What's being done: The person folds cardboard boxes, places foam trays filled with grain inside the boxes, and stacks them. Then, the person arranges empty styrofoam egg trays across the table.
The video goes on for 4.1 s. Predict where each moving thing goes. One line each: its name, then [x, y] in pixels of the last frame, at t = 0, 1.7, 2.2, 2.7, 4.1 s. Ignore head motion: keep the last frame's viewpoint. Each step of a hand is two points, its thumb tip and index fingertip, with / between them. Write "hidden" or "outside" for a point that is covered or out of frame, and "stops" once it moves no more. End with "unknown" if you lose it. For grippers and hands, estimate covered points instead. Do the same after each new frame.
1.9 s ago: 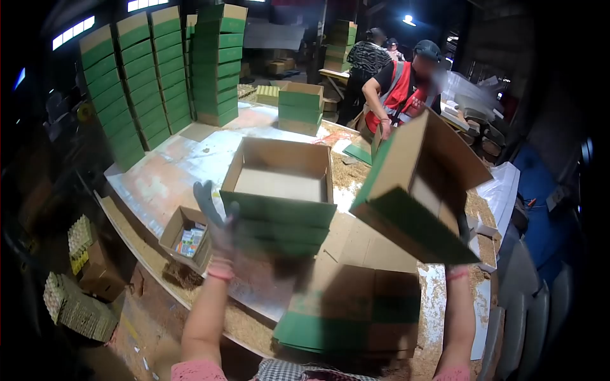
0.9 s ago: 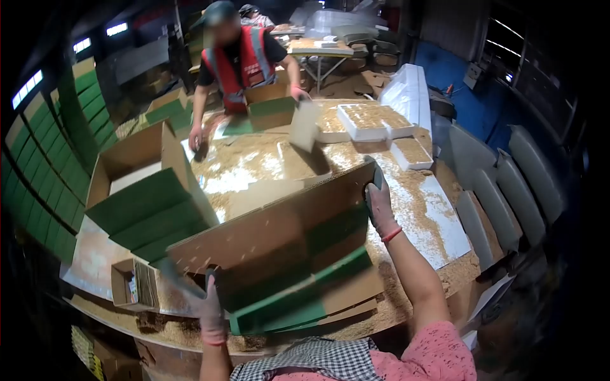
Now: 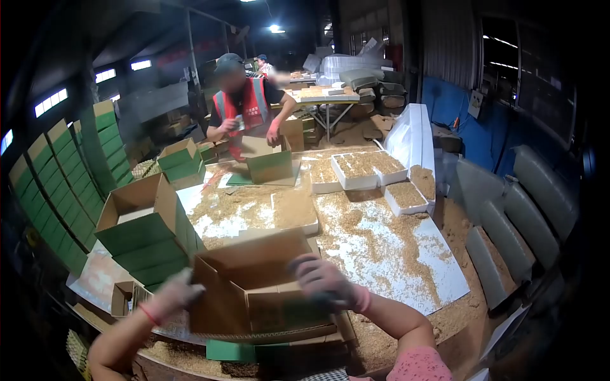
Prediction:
green and brown cardboard box: [257, 291] hidden hidden hidden [250, 304]
white foam tray of grain: [354, 170] [354, 170] [354, 170] hidden [257, 308]

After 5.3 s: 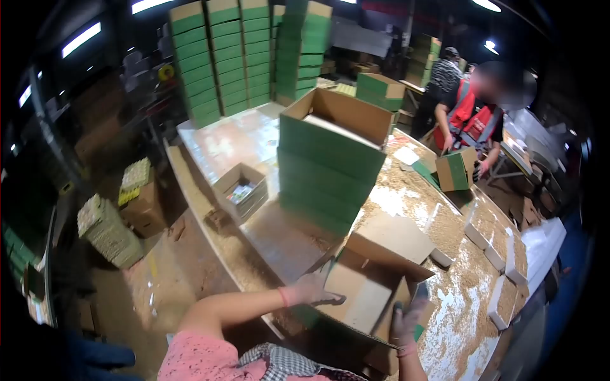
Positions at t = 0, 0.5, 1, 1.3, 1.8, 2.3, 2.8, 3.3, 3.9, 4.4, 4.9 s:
green and brown cardboard box: [372, 293] [487, 176] [348, 104] stops
green and brown cardboard box: hidden [359, 298] [359, 298] [366, 308] [436, 321] [437, 333] [408, 319] [408, 302] [387, 280] [394, 291] hidden
left hand: [340, 299]/[330, 263] [291, 153]/[299, 130] [279, 149]/[273, 134] [327, 245]/[328, 236] [380, 280]/[389, 257] [420, 337]/[453, 334] [404, 313]/[420, 268] [357, 265]/[362, 245] [368, 267]/[362, 244] [363, 261]/[372, 245] [402, 256]/[400, 238]
right hand: [382, 313]/[394, 294] [511, 239]/[502, 225] [419, 163]/[406, 163] [434, 306]/[443, 309] [464, 303]/[491, 289] [436, 290]/[443, 278] [438, 318]/[449, 306] [396, 326]/[399, 310] [493, 314]/[487, 318] [447, 292]/[452, 276] [280, 308]/[271, 289]

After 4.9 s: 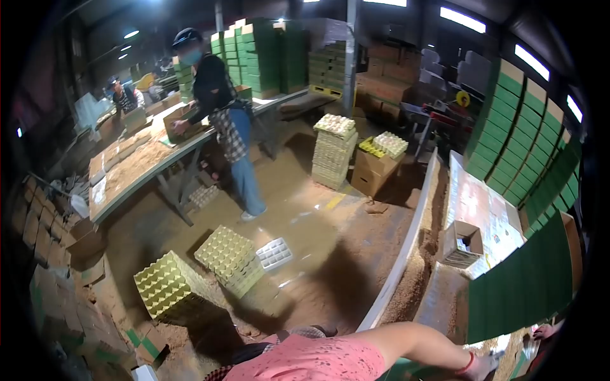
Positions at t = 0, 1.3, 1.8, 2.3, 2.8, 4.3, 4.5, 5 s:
green and brown cardboard box: hidden [529, 312] [526, 305] [520, 338] hidden hidden hidden [521, 128]
stack of green cardboard boxes: [519, 286] [519, 286] [519, 286] [519, 286] [519, 286] [539, 200] [519, 169] [509, 161]
brown cardboard sheet: hidden hidden [453, 362] [440, 368] hidden hidden hidden hidden
left hand: outside/[492, 372] [478, 335]/[490, 329] [476, 359]/[484, 361] [461, 324]/[473, 321] [522, 315]/[538, 306] [535, 148]/[538, 151] [515, 127]/[518, 127] [497, 122]/[501, 117]

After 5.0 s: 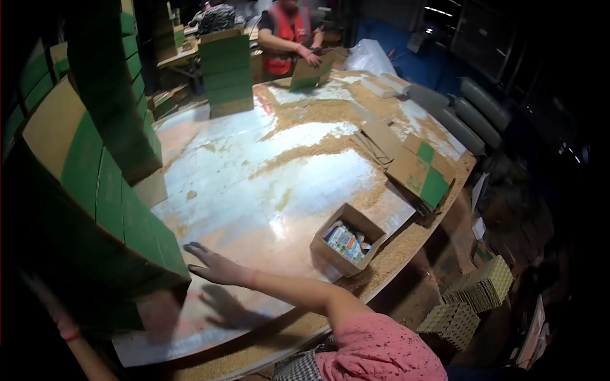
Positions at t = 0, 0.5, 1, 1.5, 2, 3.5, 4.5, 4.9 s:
green and brown cardboard box: [421, 171] [421, 171] [421, 171] [421, 171] [420, 171] [449, 128] [446, 136] [444, 142]
small brown box of cards: [348, 240] [326, 243] [286, 268] [292, 254] stops
right hand: [192, 270]/[187, 245] [348, 235]/[350, 231] [358, 242]/[354, 231] [452, 197]/[441, 200] [451, 170]/[453, 162] [469, 124]/[465, 123] [466, 134]/[460, 133] [475, 150]/[471, 147]

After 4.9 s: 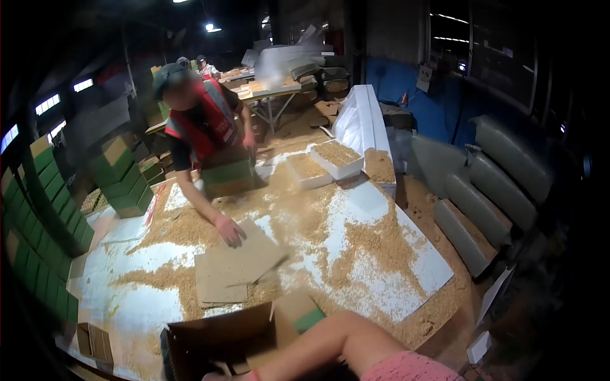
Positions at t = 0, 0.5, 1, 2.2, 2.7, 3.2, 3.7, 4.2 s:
green and brown cardboard box: [224, 348] [232, 334] [238, 324] [234, 344] [224, 335] [239, 350] [244, 337] [201, 351]
white foam tray of grain: [336, 158] [336, 158] [332, 182] [237, 356] [221, 325] hidden hidden hidden
brown cardboard sheet: hidden [246, 217] [246, 217] [246, 217] [230, 230] [193, 334] [231, 355] [196, 369]

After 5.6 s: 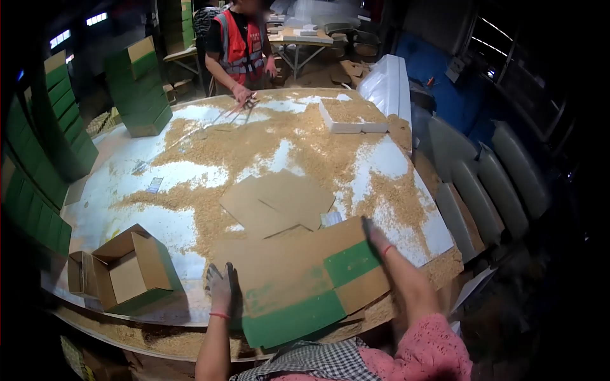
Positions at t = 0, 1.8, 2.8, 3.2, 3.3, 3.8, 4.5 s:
green and brown cardboard box: [300, 281] [278, 292] [264, 250] [260, 238] [264, 251] [271, 264] [284, 264]
white foam tray of grain: [340, 115] [340, 115] [354, 155] [358, 167] [376, 197] [412, 258] [388, 213]
left hand: [231, 268]/[213, 266] [283, 280]/[267, 231] unknown
right hand: [357, 222]/[364, 216] [352, 260]/[342, 245] unknown

